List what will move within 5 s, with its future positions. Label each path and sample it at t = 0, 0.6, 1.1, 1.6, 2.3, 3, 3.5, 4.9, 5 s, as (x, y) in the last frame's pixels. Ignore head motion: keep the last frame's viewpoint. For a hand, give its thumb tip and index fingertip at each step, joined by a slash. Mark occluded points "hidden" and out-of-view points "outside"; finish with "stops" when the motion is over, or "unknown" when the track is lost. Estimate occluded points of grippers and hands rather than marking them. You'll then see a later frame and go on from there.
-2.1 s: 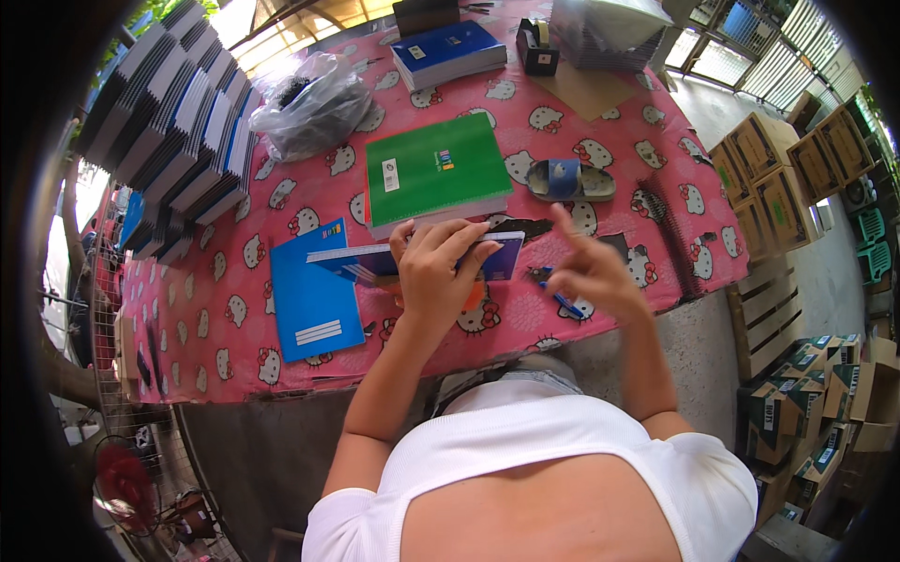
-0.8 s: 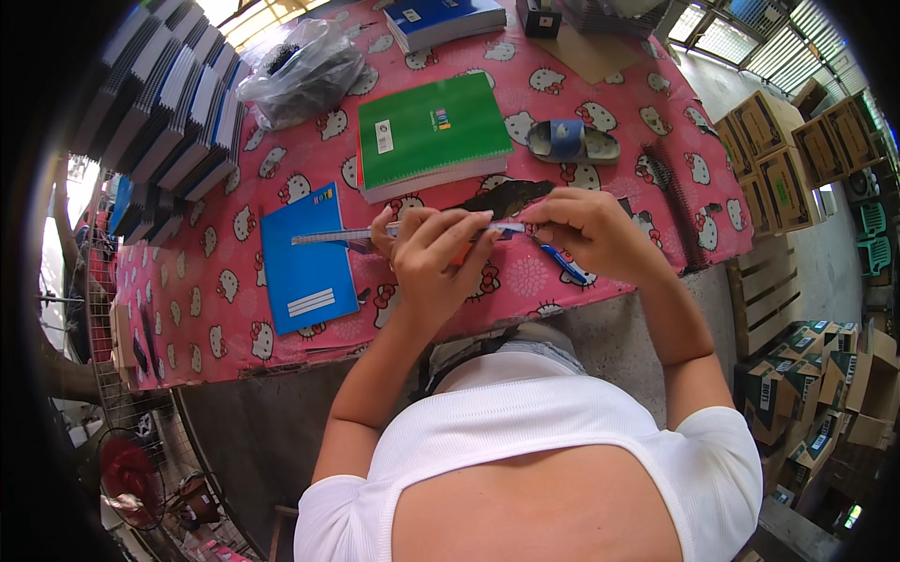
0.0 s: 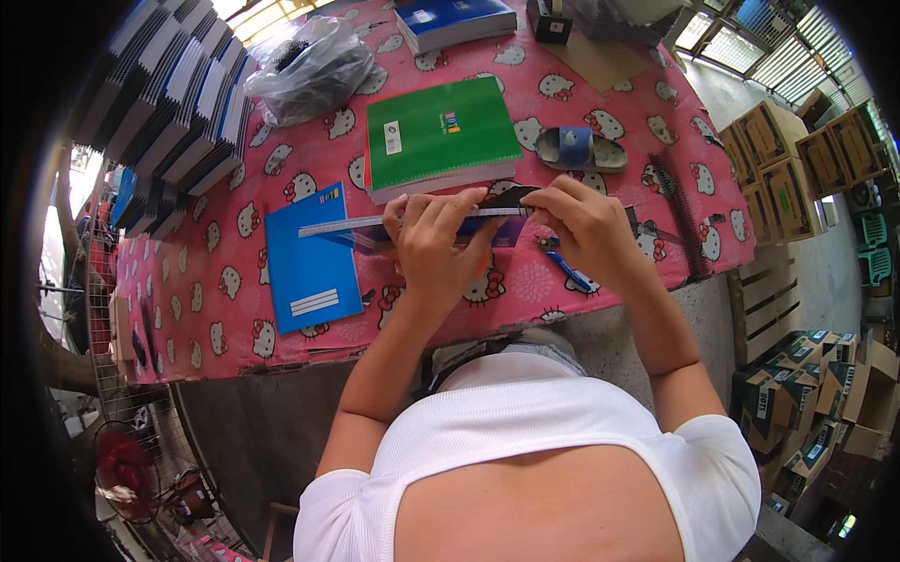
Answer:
dark blue notebook: (394, 229) (406, 238) (411, 238) (431, 228) (430, 224) (434, 224) (437, 226) (330, 210) (259, 244)
blue slide sandal: (579, 149) (578, 148) (595, 151) (588, 146) (469, 168) (366, 165) (484, 97) (574, 142) (574, 142)
blue-handled pliers: (565, 263) (565, 263) (565, 263) (565, 263) (565, 263) (565, 263) (565, 263) (560, 241) (560, 248)
black spiral coil: (562, 214) (561, 234) (546, 226) (530, 208) (498, 219) (437, 205) (427, 210) (294, 166) (207, 209)
left hand: (496, 222)/(486, 203) (483, 236)/(473, 217) (478, 229)/(462, 210) (461, 221)/(441, 177) (408, 222)/(385, 207) (357, 223)/(327, 210) (331, 235)/(315, 219) (231, 267)/(222, 272) (150, 329)/(151, 337)
right hand: (540, 224)/(537, 201) (601, 163)/(606, 137) (548, 183)/(549, 162) (544, 177)/(524, 140) (490, 186)/(465, 151) (413, 182)/(384, 151) (516, 115)/(514, 99) (554, 251)/(561, 229) (558, 246)/(561, 225)

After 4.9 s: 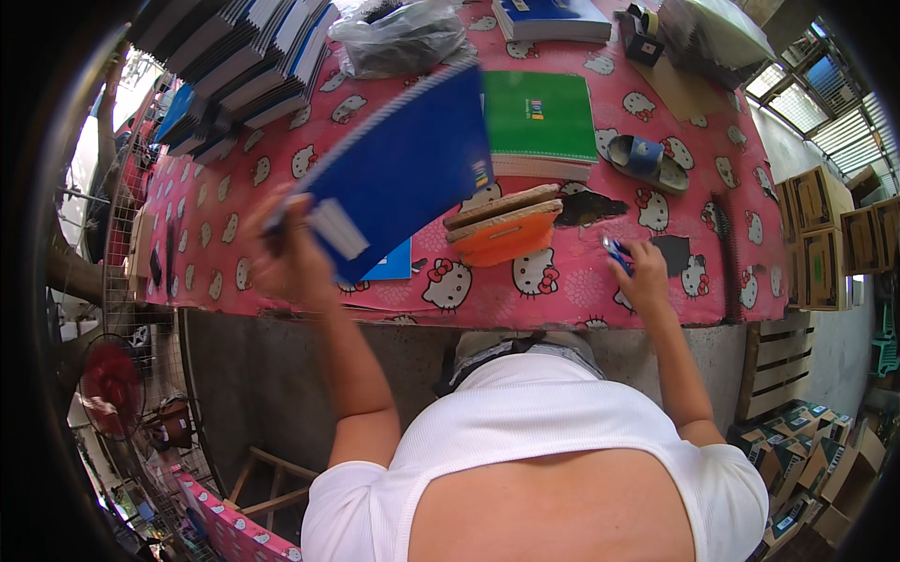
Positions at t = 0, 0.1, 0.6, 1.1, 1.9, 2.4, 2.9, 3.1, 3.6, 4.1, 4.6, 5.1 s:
dark blue notebook: (398, 171) (315, 191) (358, 252) (342, 237) stops
green notebook: (532, 114) (532, 114) (515, 122) (532, 157) (492, 213) (480, 209) (499, 245) (500, 243) (492, 229) (491, 219) stops
black spiral coil: (380, 117) (272, 141) (395, 236) (398, 238) stops
black spiral coil: hidden hidden hidden hidden (720, 216) (623, 235) (607, 293) (610, 290) (618, 261) (625, 248) (623, 237) (624, 237)
left hand: (289, 205)/(276, 208) (179, 252)/(179, 261) (397, 156)/(375, 122) (427, 177)/(402, 169) (562, 249)/(569, 216) (569, 232)/(564, 217) (543, 292)/(558, 286) (545, 286)/(563, 281) (563, 254)/(568, 237) (571, 237)/(563, 215) (561, 233)/(555, 211) (560, 233)/(554, 216)
right hand: (608, 262)/(618, 243) (611, 259)/(619, 239) (526, 168)/(518, 151) (609, 175)/(621, 138) (705, 214)/(720, 210) (631, 241)/(627, 214) (605, 297)/(593, 281) (606, 296)/(596, 281) (612, 269)/(608, 251) (620, 249)/(615, 226) (612, 244)/(616, 225) (602, 236)/(614, 222)

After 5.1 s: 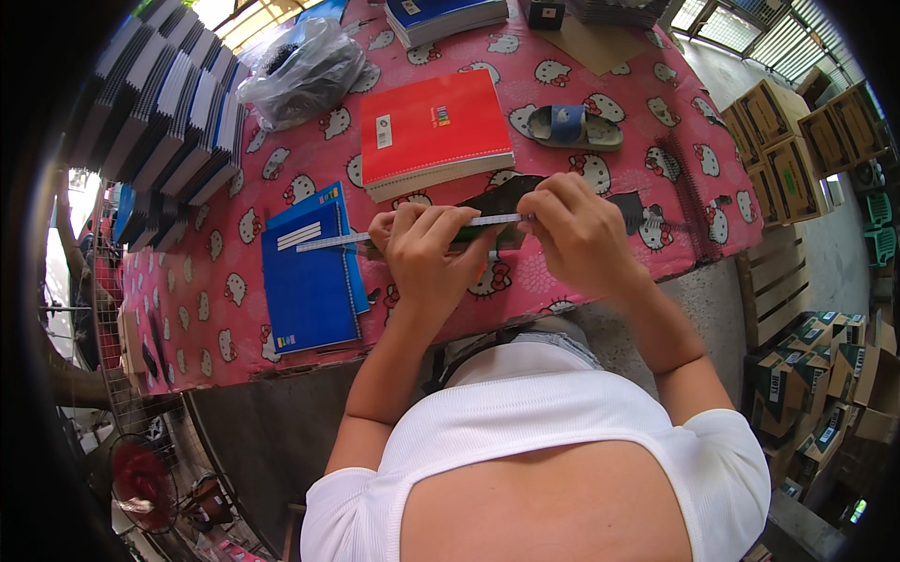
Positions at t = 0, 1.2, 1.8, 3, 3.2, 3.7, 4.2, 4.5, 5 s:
green notebook: (405, 233) (430, 251) (416, 244) (447, 223) (445, 225) (436, 231) (437, 228) (311, 225) (401, 243)
blue slide sandal: (574, 128) (570, 127) (603, 155) (406, 173) (395, 175) (376, 160) (497, 102) (567, 137) (567, 137)
blue-handled pliers: (572, 243) (572, 243) (572, 243) (572, 243) (572, 243) (572, 243) (572, 243) (577, 245) (506, 306)
black spiral coil: (548, 218) (541, 240) (548, 226) (495, 205) (468, 207) (453, 209) (437, 214) (302, 186) (469, 227)
left hand: (488, 230)/(474, 216) (483, 245)/(464, 213) (471, 236)/(455, 224) (387, 226)/(349, 216) (380, 231)/(342, 217) (341, 236)/(297, 220) (329, 238)/(313, 222) (237, 266)/(209, 272) (460, 296)/(453, 286)
right hand: (526, 222)/(532, 206) (583, 143)/(591, 119) (560, 198)/(537, 161) (454, 185)/(423, 159) (437, 180)/(405, 156) (405, 195)/(368, 166) (521, 128)/(520, 105) (573, 228)/(581, 184) (524, 320)/(515, 276)

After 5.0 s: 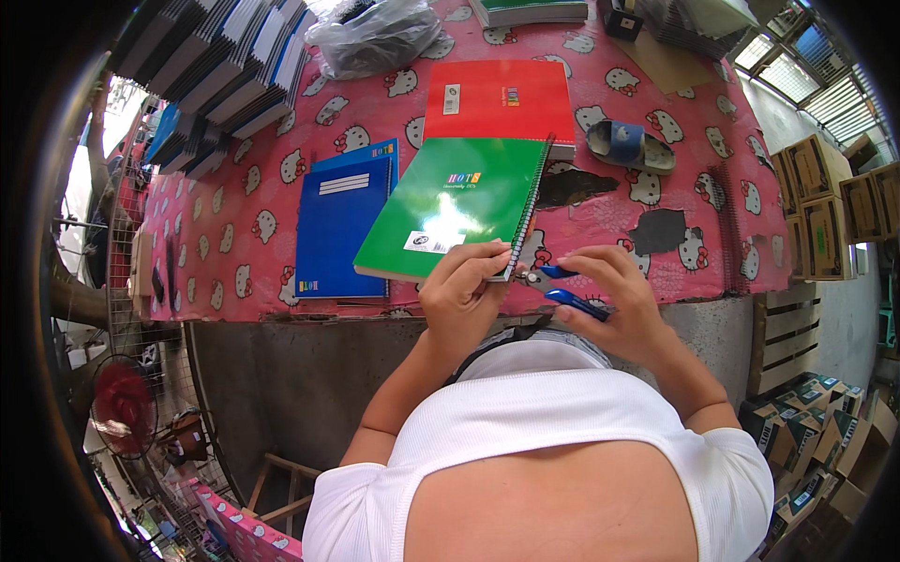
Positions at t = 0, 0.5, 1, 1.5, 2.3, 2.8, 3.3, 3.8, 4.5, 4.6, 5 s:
green notebook: (457, 207) (454, 206) (332, 204) (335, 240) stops
blue-handled pliers: (558, 285) (557, 288) (626, 236) (621, 245) stops
black spiral coil: (532, 204) (528, 205) (262, 199) (290, 247) stops
left hand: (509, 269)/(507, 256) (497, 267)/(503, 256) (259, 274)/(262, 279) (464, 219)/(441, 184) (473, 226)/(489, 196) (477, 224)/(490, 195) (476, 224)/(488, 194) (488, 526)/(555, 533) (333, 524)/(379, 533) (336, 503)/(375, 505) (403, 287)/(403, 275)
right hand: (567, 305)/(569, 260) (560, 300)/(558, 274) (621, 234)/(631, 213) (508, 149)/(504, 138) (444, 146)/(426, 145) (438, 139)/(428, 138) (441, 142)/(429, 144) (441, 140)/(431, 136) (446, 141)/(435, 134) (449, 141)/(440, 137) (446, 143)/(432, 142)

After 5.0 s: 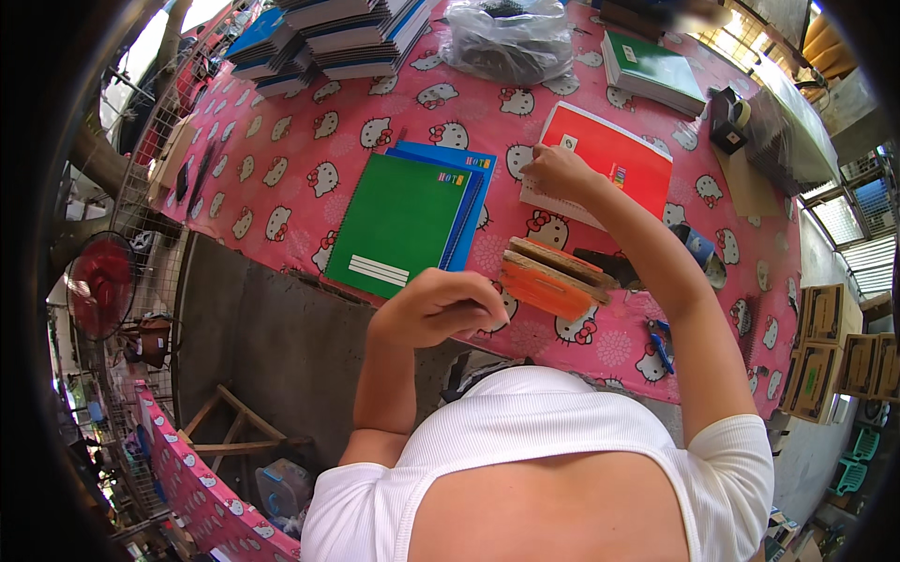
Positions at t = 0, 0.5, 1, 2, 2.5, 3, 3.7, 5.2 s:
red notebook: (607, 163) (607, 164) (604, 162) (612, 166) (611, 163) (606, 168) (606, 167) (560, 214)
left hand: (484, 323)/(491, 314) (149, 434)/(133, 423) (496, 168)/(495, 160) (537, 170)/(527, 162) (532, 171)/(528, 164) (522, 168)/(522, 168) (520, 169)/(524, 167) (514, 205)/(512, 183)
right hand: (539, 181)/(526, 174) (542, 181)/(531, 170) (537, 188)/(525, 179) (545, 184)/(528, 162) (544, 183)/(528, 164) (542, 187)/(528, 166) (538, 179)/(525, 165) (608, 256)/(632, 229)

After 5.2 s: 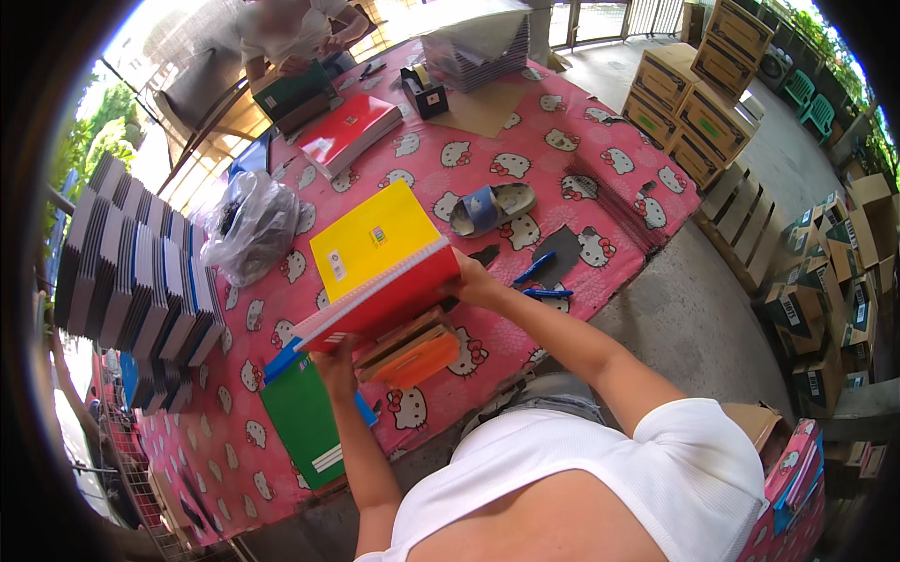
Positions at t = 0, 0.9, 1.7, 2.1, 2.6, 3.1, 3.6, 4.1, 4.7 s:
red notebook: (382, 302) (387, 317) (387, 342) (381, 344) stops
black spiral coil: hidden hidden (596, 192) (600, 183) (496, 281) (488, 285) (489, 285) (482, 277) (468, 289)
left hand: (351, 333)/(336, 321) (324, 367)/(292, 347) (441, 300)/(435, 291) (443, 302)/(438, 294) (448, 304)/(440, 295) (453, 308)/(448, 299) (452, 305)/(443, 290) (446, 305)/(432, 295) (440, 314)/(428, 303)
right hand: (440, 286)/(431, 253) (451, 315)/(444, 300) (582, 201)/(595, 190) (592, 198)/(597, 190) (494, 292)/(485, 276) (486, 286)/(471, 281) (485, 285)/(474, 283) (474, 280)/(468, 268) (461, 296)/(462, 287)

